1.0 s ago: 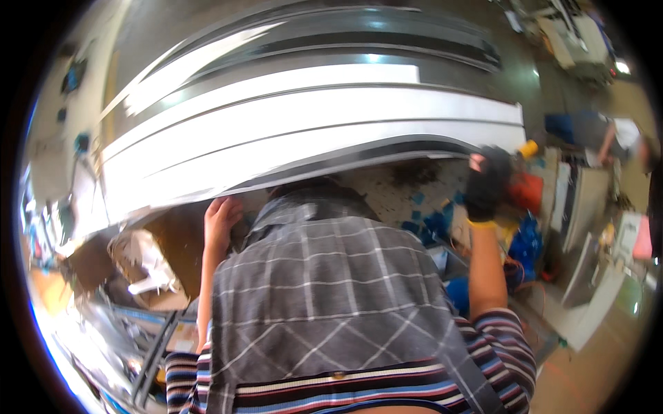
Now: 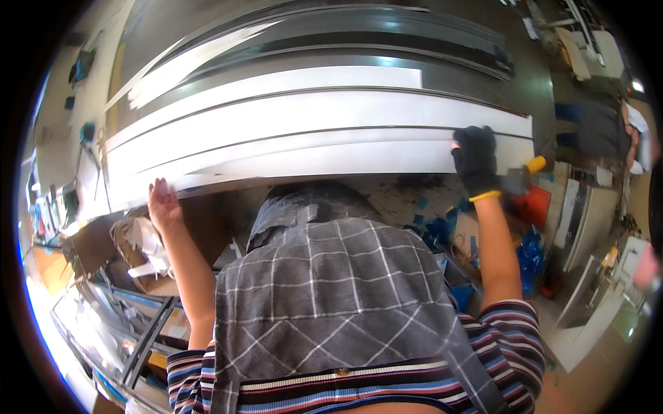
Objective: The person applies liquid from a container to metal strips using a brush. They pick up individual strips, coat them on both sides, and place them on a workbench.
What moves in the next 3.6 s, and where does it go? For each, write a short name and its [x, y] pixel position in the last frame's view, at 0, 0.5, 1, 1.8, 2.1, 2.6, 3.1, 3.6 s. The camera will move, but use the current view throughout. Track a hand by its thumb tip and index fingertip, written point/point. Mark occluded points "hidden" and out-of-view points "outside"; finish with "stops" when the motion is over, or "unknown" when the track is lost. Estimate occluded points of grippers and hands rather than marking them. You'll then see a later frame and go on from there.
long thin strip with white face and dark back: [337, 154] [250, 164] [194, 172] [200, 162] [203, 162] [210, 165] [232, 171] [269, 163]
left hand: [156, 186]/[152, 183] [159, 184]/[159, 184] [145, 185]/[149, 179] [142, 193]/[137, 188] [145, 191]/[138, 184] [149, 188]/[139, 178] [147, 190]/[139, 179] unknown
right hand: [457, 147]/[458, 138] [275, 146]/[272, 137] [157, 177]/[169, 177] [153, 171]/[160, 165] [154, 172]/[162, 165] [153, 175]/[159, 166] [286, 172]/[307, 159] [335, 146]/[355, 146]

